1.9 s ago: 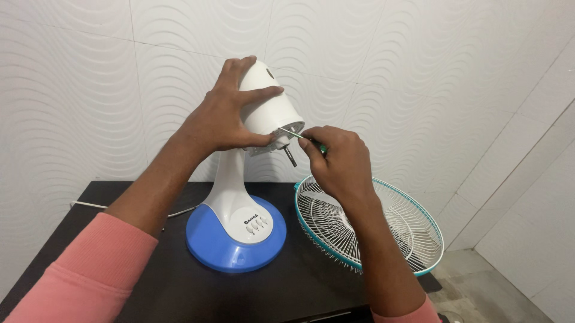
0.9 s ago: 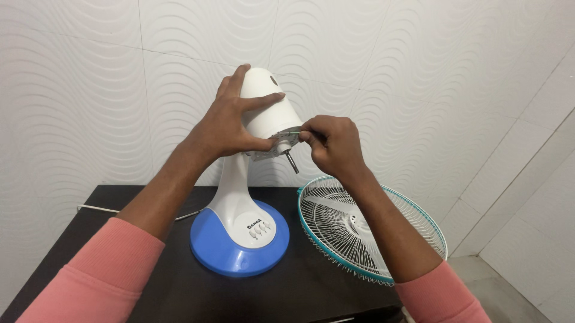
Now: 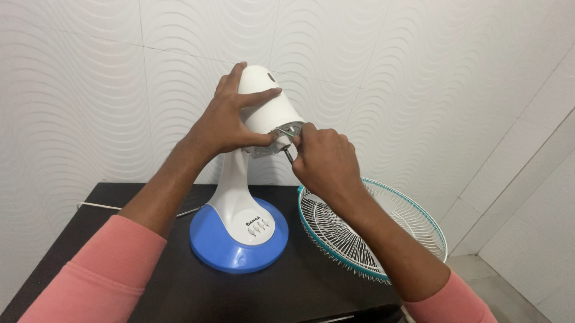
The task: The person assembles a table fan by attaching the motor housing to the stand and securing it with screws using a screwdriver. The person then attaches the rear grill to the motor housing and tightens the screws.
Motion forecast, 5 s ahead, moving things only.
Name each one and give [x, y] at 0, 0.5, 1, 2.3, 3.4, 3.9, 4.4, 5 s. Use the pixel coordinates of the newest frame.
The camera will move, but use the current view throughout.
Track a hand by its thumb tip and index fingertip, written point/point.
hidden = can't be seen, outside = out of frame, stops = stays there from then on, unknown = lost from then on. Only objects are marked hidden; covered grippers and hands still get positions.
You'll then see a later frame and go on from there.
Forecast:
green-handled screwdriver: [299, 138] [302, 126] [306, 137] [285, 155] [303, 143] [311, 171] [315, 161] [312, 152]
left hand: [271, 143]/[277, 93] [270, 144]/[280, 94] [275, 142]/[263, 110] [267, 143]/[256, 134] [274, 148]/[259, 135] [274, 140]/[263, 106] [278, 141]/[267, 87] [280, 145]/[266, 90]
right hand: [296, 138]/[306, 146] [291, 129]/[304, 129] [296, 136]/[303, 140] [280, 156]/[284, 153] [298, 146]/[296, 141] [302, 167]/[303, 178] [308, 157]/[307, 146] [308, 154]/[303, 143]

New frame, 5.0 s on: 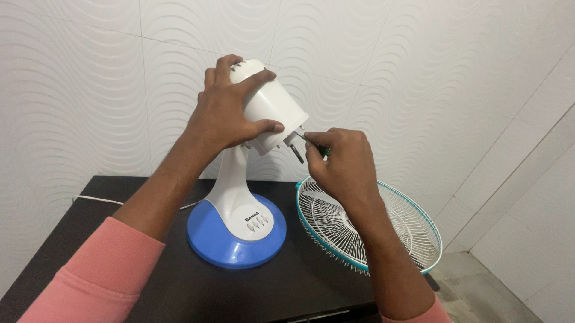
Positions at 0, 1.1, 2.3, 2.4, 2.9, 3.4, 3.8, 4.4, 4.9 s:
green-handled screwdriver: [314, 144] [304, 135] [321, 144] [320, 147] [310, 143] [303, 142] [296, 135] [283, 147] [279, 156]
left hand: [282, 135]/[270, 79] [284, 142]/[272, 133] [277, 133]/[265, 123] [278, 133]/[265, 121] [275, 133]/[265, 120] [275, 136]/[263, 124] [273, 133]/[262, 123] [277, 142]/[262, 132] [278, 142]/[265, 131]
right hand: [311, 146]/[306, 134] [313, 138]/[305, 135] [312, 143]/[312, 142] [307, 144]/[308, 142] [302, 138]/[299, 135] [297, 137]/[295, 149] [295, 131]/[295, 144] [281, 148]/[280, 151] [274, 149]/[271, 147]

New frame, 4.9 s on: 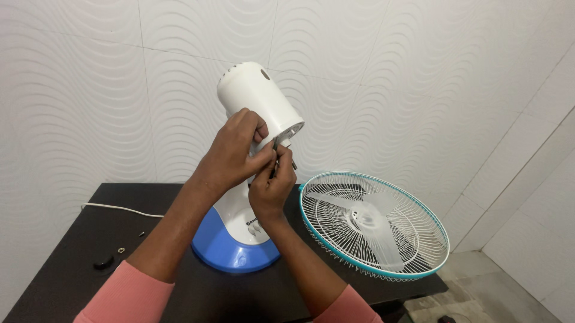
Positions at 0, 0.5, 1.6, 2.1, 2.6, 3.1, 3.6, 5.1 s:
green-handled screwdriver: [276, 159] [294, 164] [300, 153] [298, 153] [296, 151] [294, 148] [323, 151] [300, 154]
white table fan motor housing on blue-based stand: [260, 103] [260, 105] [262, 108] [262, 110] [260, 113] [259, 113] [266, 110] [257, 120]
left hand: [273, 145]/[260, 135] [273, 145]/[260, 133] [281, 151]/[268, 141] [280, 155]/[269, 144] [279, 155]/[269, 145] [279, 157]/[268, 147] [267, 147]/[262, 137] [254, 153]/[235, 148]
right hand: [270, 152]/[267, 150] [284, 155]/[282, 151] [295, 157]/[298, 165] [299, 159]/[301, 165] [306, 155]/[307, 155] [303, 153]/[305, 154] [314, 148]/[309, 148] [275, 151]/[285, 155]

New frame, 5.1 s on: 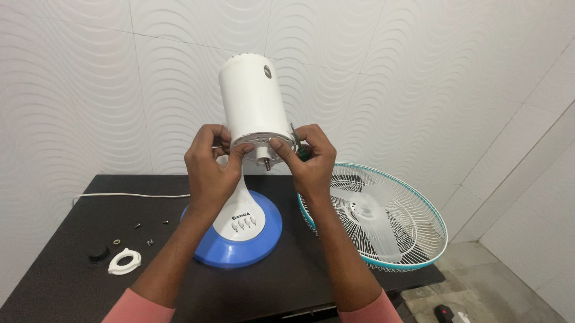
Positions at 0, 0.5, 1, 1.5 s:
green-handled screwdriver: [300, 145] [302, 140] [296, 138] [294, 130]
left hand: [251, 143]/[231, 138] [246, 142]/[224, 101] [274, 110]/[235, 61] [278, 111]/[236, 61]
right hand: [273, 141]/[284, 146] [268, 141]/[279, 144] [264, 143]/[276, 139] [263, 141]/[271, 130]

